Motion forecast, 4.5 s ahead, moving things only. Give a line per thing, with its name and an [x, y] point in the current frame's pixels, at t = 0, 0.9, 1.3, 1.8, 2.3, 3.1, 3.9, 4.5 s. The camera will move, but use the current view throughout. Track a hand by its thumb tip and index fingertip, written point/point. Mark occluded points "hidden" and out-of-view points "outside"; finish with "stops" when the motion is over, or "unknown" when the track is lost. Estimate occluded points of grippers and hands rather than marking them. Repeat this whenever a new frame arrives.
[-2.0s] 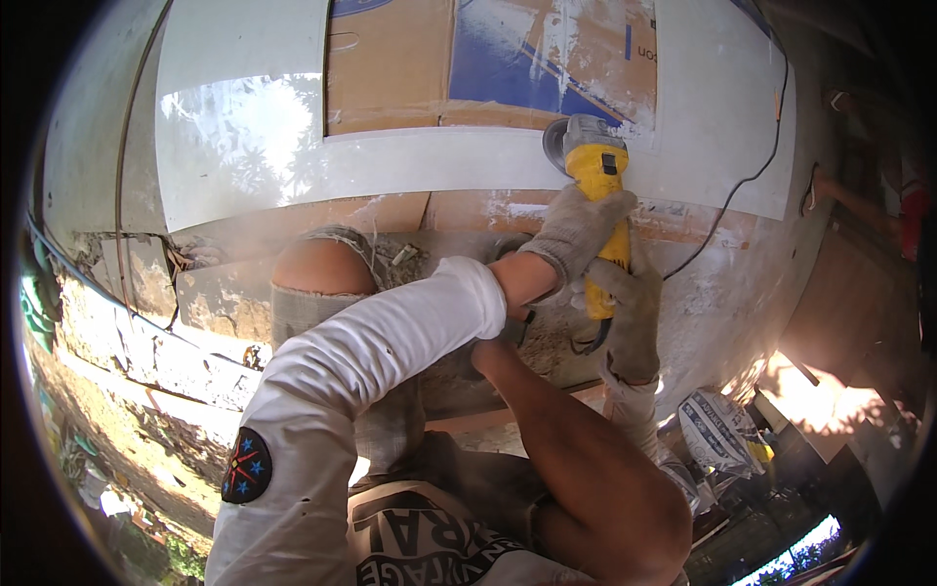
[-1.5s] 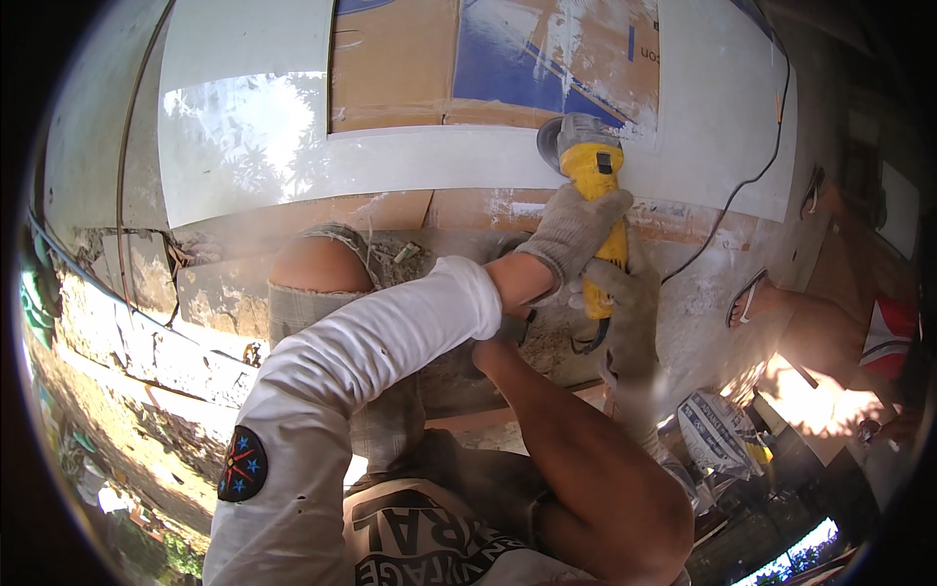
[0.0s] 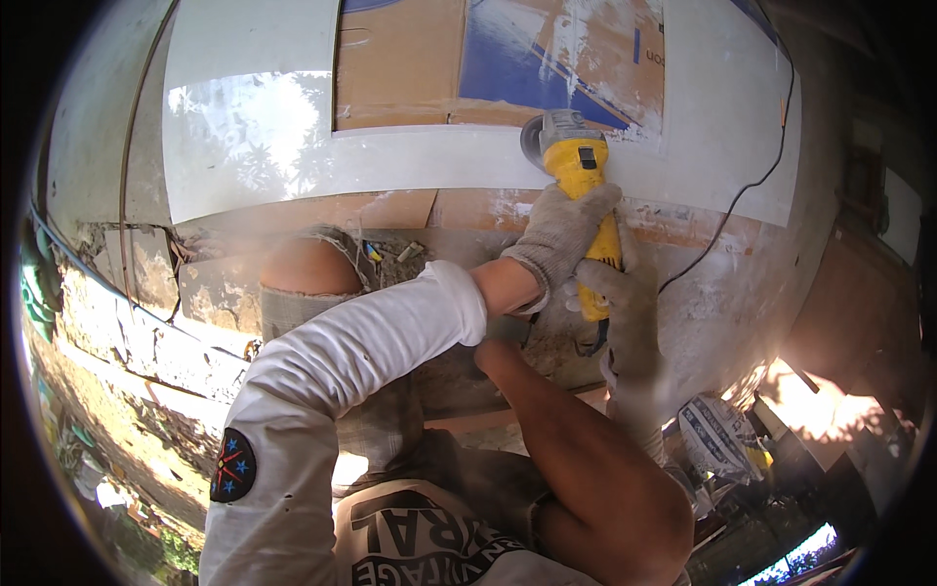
yellow angle grinder: [587, 205] [618, 209] [577, 203] [593, 203] [622, 213] [581, 197] [581, 199] [609, 207]
left hand: [612, 187]/[602, 195] [640, 194]/[631, 202] [601, 186]/[592, 196] [618, 189]/[609, 195] [646, 206]/[635, 211] [607, 182]/[593, 186] [608, 183]/[594, 188] [632, 195]/[620, 201]
right hand: [580, 263]/[589, 219] [615, 261]/[615, 220] [577, 266]/[581, 218] [595, 262]/[590, 215] [620, 267]/[618, 236] [580, 261]/[583, 215] [580, 261]/[584, 221] [605, 266]/[608, 231]

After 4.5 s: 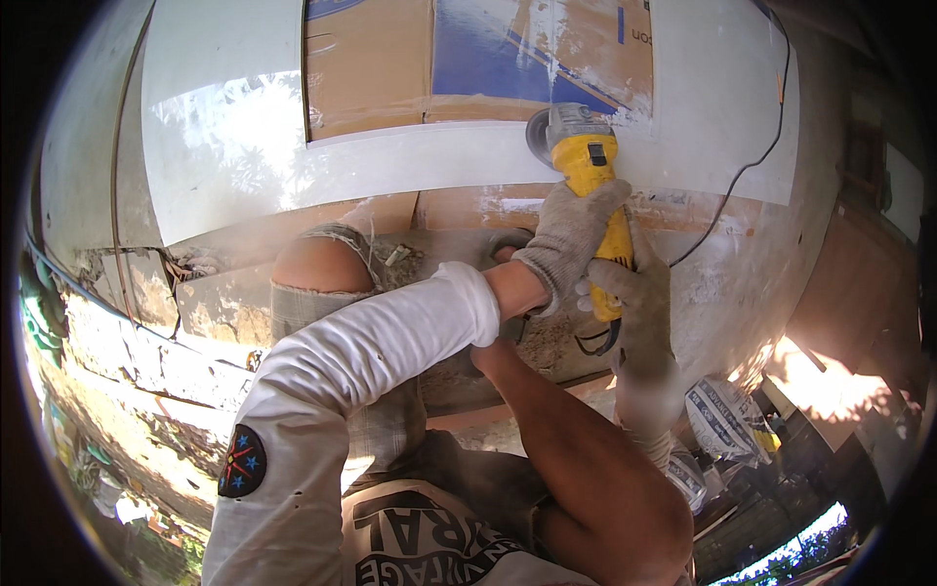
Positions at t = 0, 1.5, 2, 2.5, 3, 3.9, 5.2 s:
yellow angle grinder: [597, 199] [563, 192] [584, 197] [562, 191] [516, 185] [556, 190] [559, 204]
left hand: [622, 184]/[610, 191] [589, 174]/[582, 179] [610, 179]/[602, 185] [591, 172]/[580, 176] [539, 158]/[533, 168] [585, 171]/[577, 176] [592, 188]/[582, 198]
right hand: [595, 263]/[598, 224] [566, 260]/[571, 198] [583, 262]/[587, 214] [563, 263]/[569, 218] [519, 258]/[524, 203] [562, 258]/[563, 204] [551, 278]/[550, 208]

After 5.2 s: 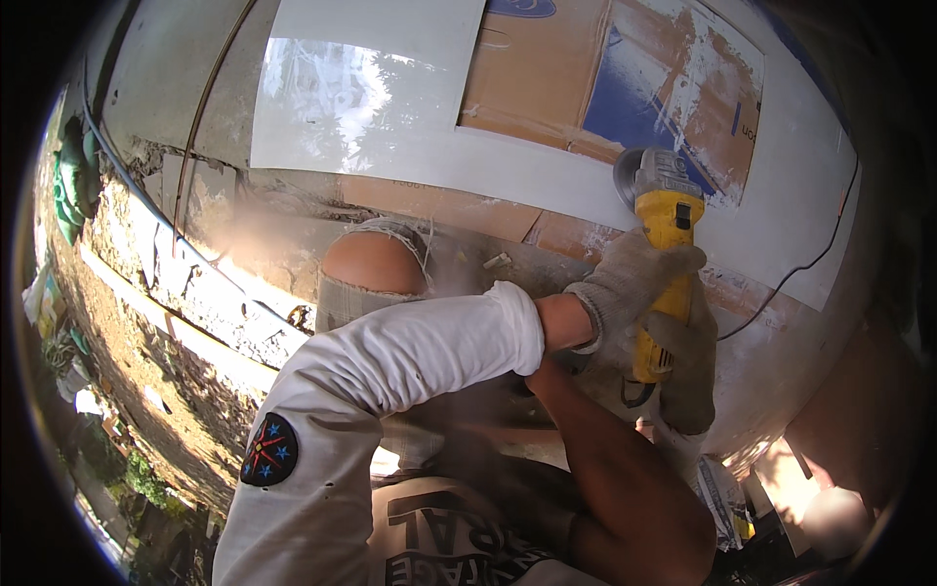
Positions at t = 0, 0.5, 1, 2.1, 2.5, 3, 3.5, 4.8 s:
yellow angle grinder: [668, 261] [661, 243] [654, 243] [640, 243] [648, 243] [665, 248] [635, 232] [645, 239]
left hand: [698, 255]/[680, 261] [689, 229]/[676, 233] [680, 224]/[668, 233] [665, 217]/[650, 226] [673, 220]/[662, 230] [688, 228]/[674, 235] [660, 203]/[649, 216] [669, 215]/[654, 223]
right hand: [653, 320]/[657, 262] [643, 338]/[650, 270] [638, 319]/[656, 259] [631, 315]/[648, 259] [638, 310]/[647, 278] [653, 320]/[672, 264] [631, 307]/[648, 245] [643, 309]/[652, 258]

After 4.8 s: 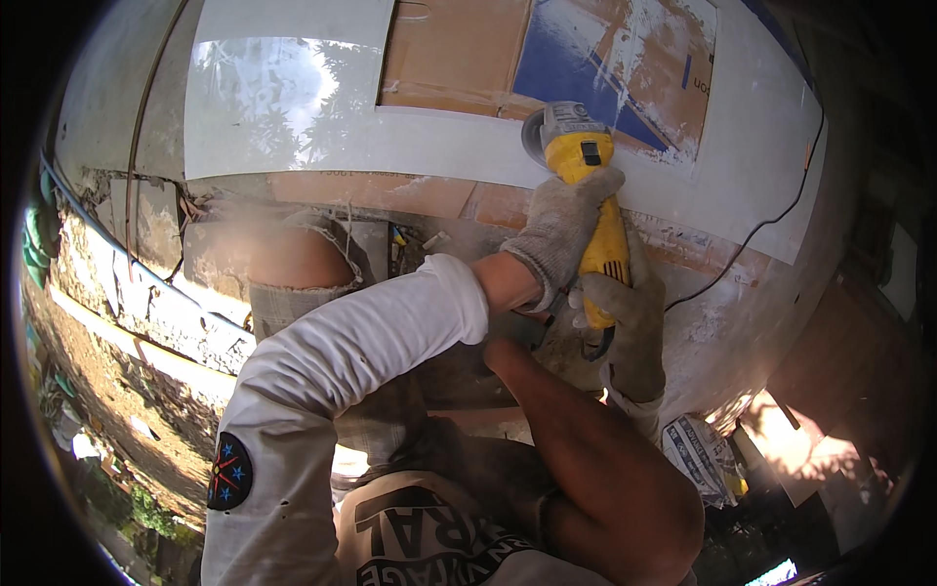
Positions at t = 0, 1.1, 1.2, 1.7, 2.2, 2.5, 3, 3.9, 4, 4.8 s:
yellow angle grinder: [590, 202] [583, 196] [576, 194] [573, 197] [587, 201] [594, 204] [612, 212] [572, 196] [571, 195] [592, 207]
left hand: [615, 174]/[601, 184] [608, 168]/[594, 178] [600, 162]/[590, 177] [596, 166]/[584, 178] [611, 175]/[593, 186] [618, 178]/[600, 189] [634, 187]/[618, 195] [597, 167]/[585, 178] [594, 163]/[584, 178] [616, 179]/[600, 189]
right hand: [592, 277]/[600, 222] [583, 276]/[597, 219] [578, 274]/[594, 212] [573, 274]/[588, 216] [587, 276]/[602, 218] [594, 276]/[603, 227] [605, 283]/[614, 238] [576, 278]/[588, 214] [574, 275]/[587, 211] [589, 283]/[600, 231]

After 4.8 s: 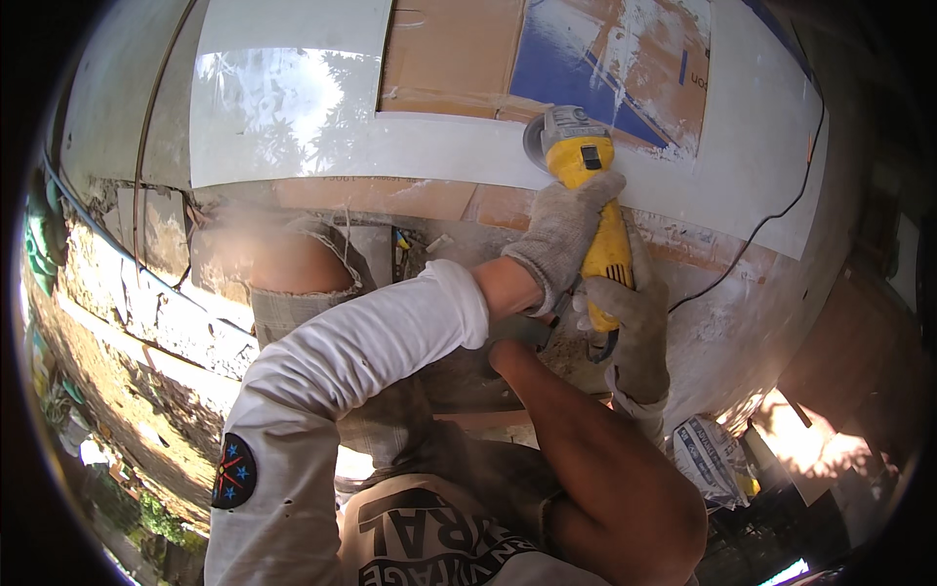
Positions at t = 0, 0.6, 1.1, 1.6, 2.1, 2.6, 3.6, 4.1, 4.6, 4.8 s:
yellow angle grinder: [593, 205] [567, 192] [569, 195] [580, 199] [597, 204] [623, 214] [560, 194] [575, 199] stops
left hand: [616, 176]/[601, 188] [587, 155]/[580, 175] [590, 161]/[582, 175] [603, 166]/[593, 181] [621, 175]/[605, 187] [646, 191]/[630, 198] [580, 158]/[575, 174] [596, 167]/[587, 180] [593, 167]/[585, 181] [589, 165]/[579, 178]
right hand: [591, 281]/[602, 229] [575, 268]/[580, 214] [578, 270]/[579, 222] [583, 275]/[596, 217] [597, 280]/[608, 225] [621, 284]/[626, 239] [566, 272]/[582, 210] [573, 280]/[589, 217] [574, 277]/[582, 226] [572, 279]/[581, 220]

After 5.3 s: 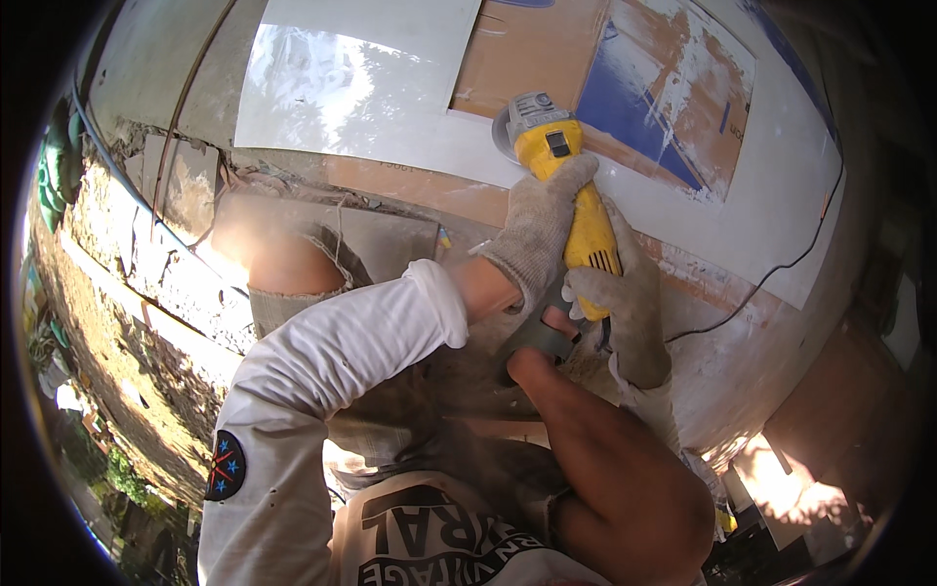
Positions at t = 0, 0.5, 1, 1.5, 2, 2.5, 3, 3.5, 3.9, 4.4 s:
yellow angle grinder: [568, 192] [579, 201] [602, 213] [632, 229] [640, 233] [610, 219] [630, 228] [651, 240] [663, 241] [624, 220]
left hand: [589, 157]/[576, 174] [598, 169]/[587, 183] [623, 186]/[611, 196] [655, 208]/[639, 215] [666, 214]/[649, 219] [635, 193]/[619, 204] [655, 207]/[637, 214] [675, 221]/[657, 228] [686, 222]/[670, 229] [649, 196]/[633, 205]
right hand: [573, 273]/[594, 203] [581, 278]/[601, 214] [603, 293]/[620, 229] [627, 302]/[638, 253] [637, 306]/[646, 260] [610, 293]/[621, 239] [627, 300]/[635, 249] [644, 304]/[653, 266] [654, 303]/[660, 267] [625, 292]/[631, 241]

